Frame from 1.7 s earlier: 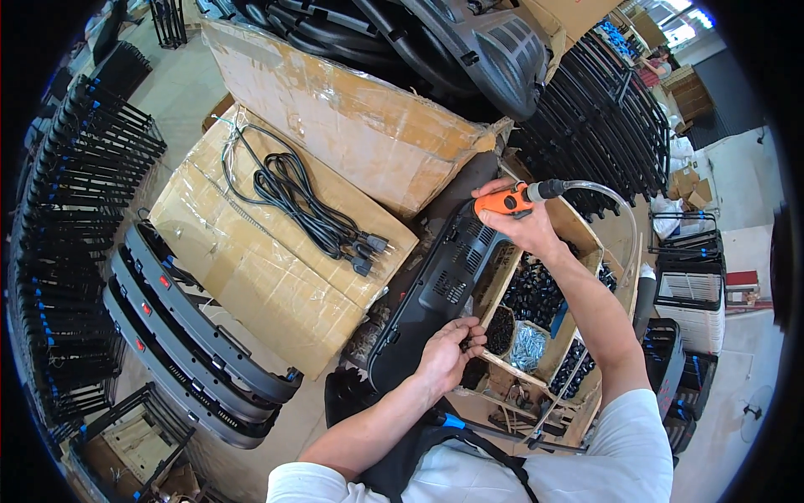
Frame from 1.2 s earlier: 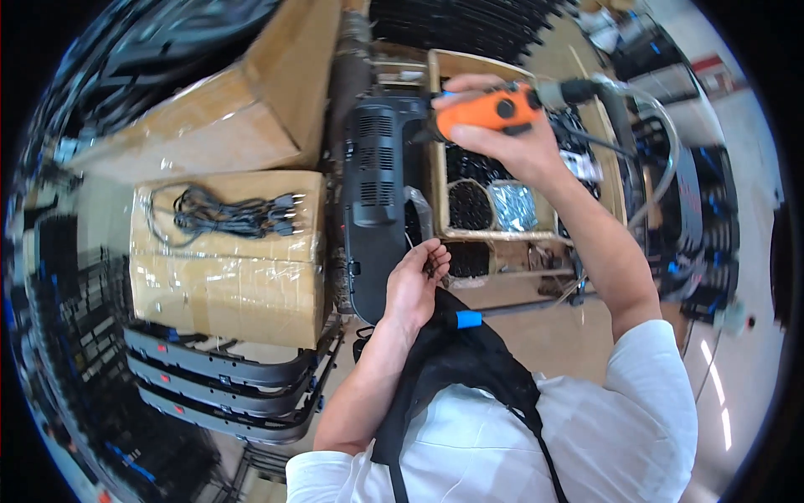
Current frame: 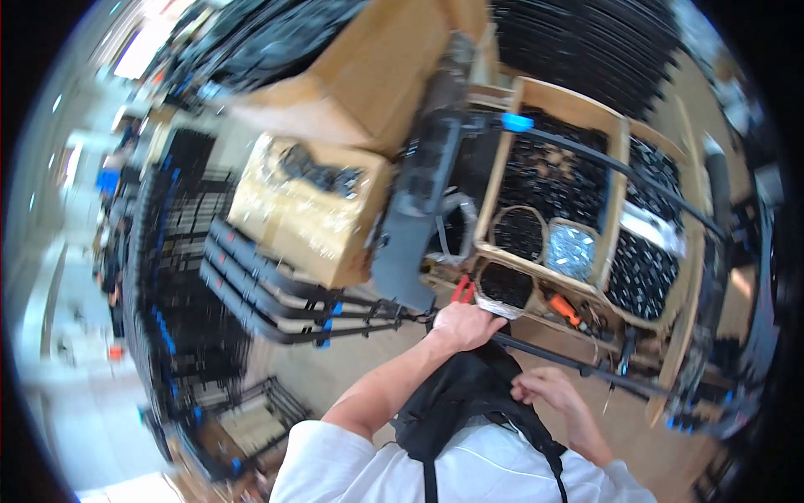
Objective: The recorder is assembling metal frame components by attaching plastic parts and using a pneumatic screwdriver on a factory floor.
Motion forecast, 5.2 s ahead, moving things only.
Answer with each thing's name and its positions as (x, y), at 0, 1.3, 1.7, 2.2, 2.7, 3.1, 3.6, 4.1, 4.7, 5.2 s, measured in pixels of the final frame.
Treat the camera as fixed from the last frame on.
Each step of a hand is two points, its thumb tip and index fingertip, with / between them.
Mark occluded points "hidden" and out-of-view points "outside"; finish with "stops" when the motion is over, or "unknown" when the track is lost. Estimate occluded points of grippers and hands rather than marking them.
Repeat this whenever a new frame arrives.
black frame with vented plastic panel: (421, 207) (159, 363) (218, 352) (259, 313) (259, 321) stops
black metal frame with blue clips: hidden hidden hidden hidden (702, 467) (714, 455) hidden (650, 492) (752, 358) (648, 143)
left hand: (503, 322)/(481, 327) (205, 366)/(214, 351) (227, 326)/(225, 318) (252, 278)/(248, 273) (345, 374)/(350, 375) (387, 348)/(386, 348) (552, 367)/(552, 355) (635, 502)/outside (600, 375)/(591, 370) (401, 215)/(401, 223)

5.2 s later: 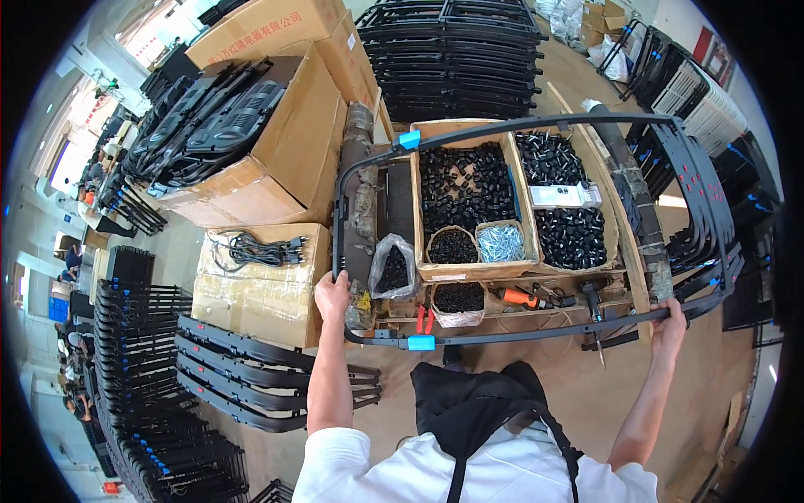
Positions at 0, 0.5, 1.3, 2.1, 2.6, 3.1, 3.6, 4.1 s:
black metal frame with blue clips: (515, 124) (513, 158) (551, 155) stops
black pneumatic drill: (592, 298) (592, 298) (640, 341) (688, 295) (685, 296) (693, 298) (676, 190) (641, 134)
left hand: (343, 272)/(345, 280) (329, 284)/(315, 284) (621, 250)/(621, 249) (702, 285)/(699, 291) (699, 286)/(696, 291) (707, 288)/(705, 294) (684, 174)/(685, 181) (649, 120)/(650, 129)
right hand: (672, 297)/(668, 302) (603, 316)/(600, 312) (642, 352)/(641, 357) (686, 300)/(686, 314) (681, 305)/(680, 317) (687, 311)/(688, 314) (674, 196)/(677, 207) (646, 142)/(649, 152)

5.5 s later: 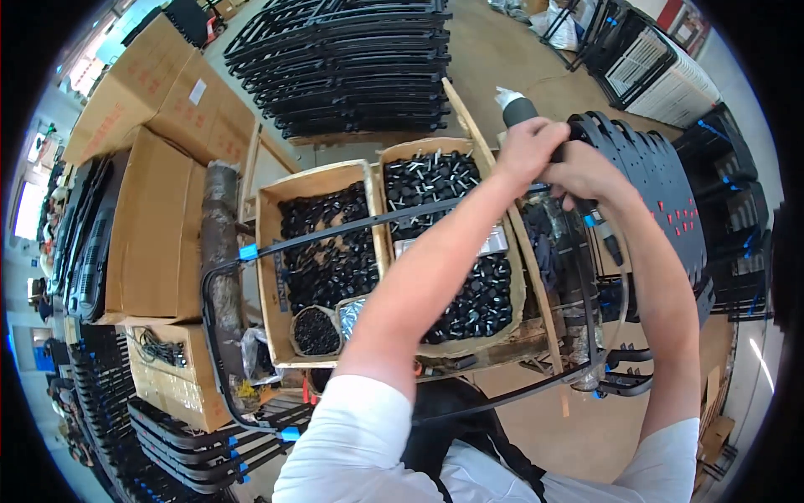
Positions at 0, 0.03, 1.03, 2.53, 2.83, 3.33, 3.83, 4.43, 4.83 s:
black pneumatic drill: (558, 153) (543, 156) (382, 191) (441, 447) (436, 448) (432, 446) (439, 449) (282, 341) (284, 323)
left hand: (567, 125)/(570, 139) (547, 128)/(550, 142) (379, 163)/(390, 171) (449, 440)/(456, 434) (439, 442)/(446, 435) (438, 437)/(444, 432) (445, 447)/(451, 441) (267, 316)/(281, 322) (271, 296)/(280, 304)
right hand: (549, 175)/(555, 182) (532, 180)/(540, 187) (381, 209)/(404, 223) (438, 462)/(461, 464) (436, 462)/(457, 458) (432, 462)/(444, 449) (436, 460)/(453, 443) (296, 358)/(280, 326) (291, 337)/(279, 304)

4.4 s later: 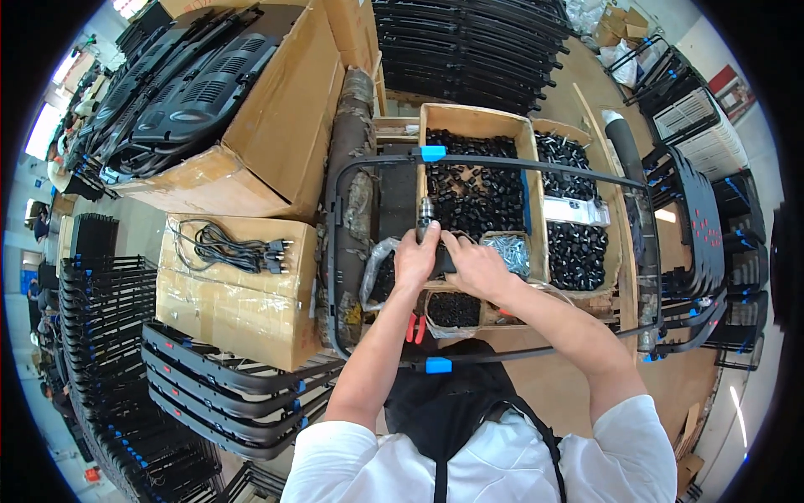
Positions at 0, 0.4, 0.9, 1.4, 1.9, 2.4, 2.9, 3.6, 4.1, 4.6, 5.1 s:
black pneumatic drill: (440, 255) (427, 241) (432, 236) (427, 229) (426, 238) (442, 244) (445, 239) (444, 234) (445, 238) (453, 310) (429, 425)
left hand: (438, 222)/(430, 238) (421, 210)/(414, 224) (425, 204)/(408, 214) (426, 201)/(402, 210) (429, 209)/(405, 217) (443, 218)/(419, 228) (446, 212)/(422, 220) (447, 204)/(422, 212) (449, 209)/(424, 215) (449, 284)/(436, 289) (420, 403)/(421, 406)
right hand: (453, 276)/(452, 236) (436, 257)/(436, 218) (437, 252)/(439, 213) (436, 247)/(433, 220) (436, 254)/(434, 228) (449, 262)/(451, 232) (452, 257)/(456, 225) (454, 250)/(452, 218) (454, 253)/(453, 227) (462, 334)/(459, 299) (439, 437)/(435, 410)

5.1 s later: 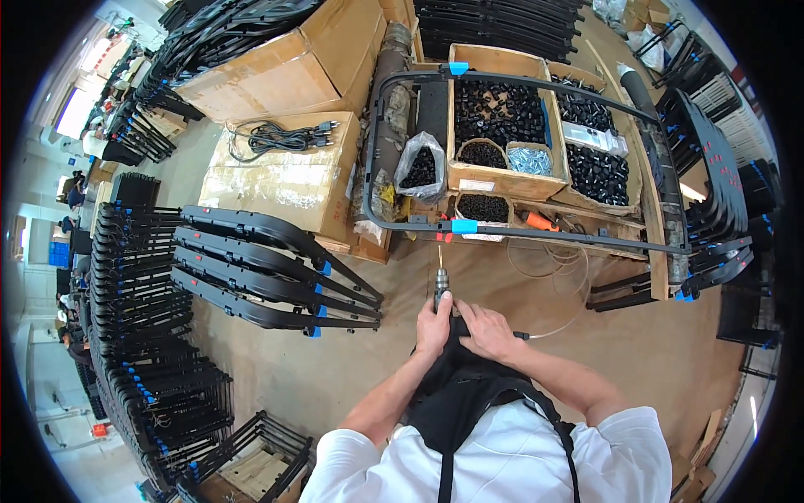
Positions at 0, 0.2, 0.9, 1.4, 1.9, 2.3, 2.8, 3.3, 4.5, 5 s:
black pneumatic drill: (455, 323) (457, 313) (454, 303) (451, 300) (450, 306) (468, 313) (473, 306) (480, 300) (481, 323) (614, 280)
left hand: (446, 294)/(447, 304) (452, 281)/(450, 294) (450, 269)/(445, 283) (450, 267)/(445, 278) (449, 274)/(446, 284) (465, 277)/(462, 289) (469, 270)/(464, 282) (475, 263)/(466, 275) (487, 297)/(478, 309) (580, 210)/(577, 210)
right hand: (464, 340)/(462, 302) (463, 329)/(465, 291) (458, 320)/(467, 280) (457, 317)/(459, 291) (455, 322)/(458, 296) (473, 325)/(477, 294) (478, 316)/(484, 283) (481, 313)/(489, 272) (493, 340)/(493, 309) (599, 300)/(614, 287)

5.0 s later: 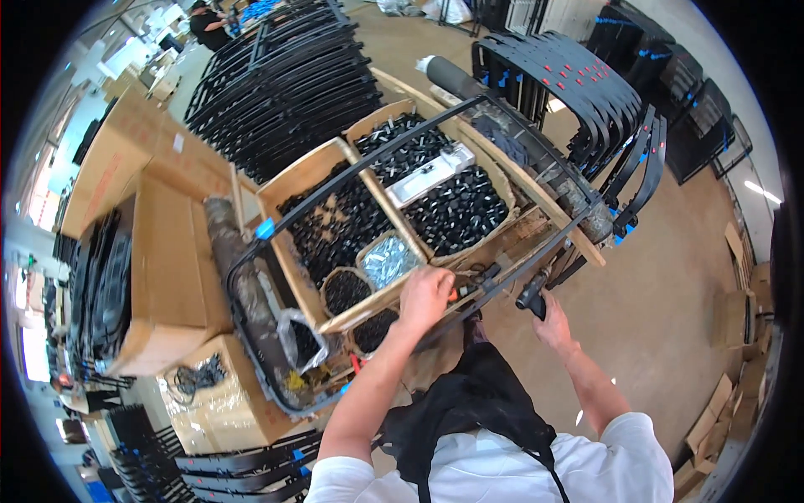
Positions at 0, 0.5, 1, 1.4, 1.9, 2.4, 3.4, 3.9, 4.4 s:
black pneumatic drill: (533, 299) (520, 238) hidden hidden hidden (525, 243) stops
black threaded knob: hidden hidden (460, 112) (467, 97) (471, 99) stops
black threaded knob: hidden hidden hidden hidden (481, 213) (596, 212) stops
left hand: (449, 280)/(448, 279) (427, 240)/(426, 233) (462, 114)/(458, 112) (469, 94)/(464, 92) (468, 100)/(471, 93) (469, 96)/(473, 90) (474, 94)/(476, 92) (474, 94)/(474, 90) (477, 99)/(477, 93)
right hand: (534, 318)/(542, 292) (523, 272)/(525, 253) (485, 231)/(487, 232) (479, 229)/(478, 229) (488, 216)/(482, 210) (594, 217)/(593, 206) (591, 213)/(602, 211) (597, 221)/(605, 216) (603, 224)/(604, 224)

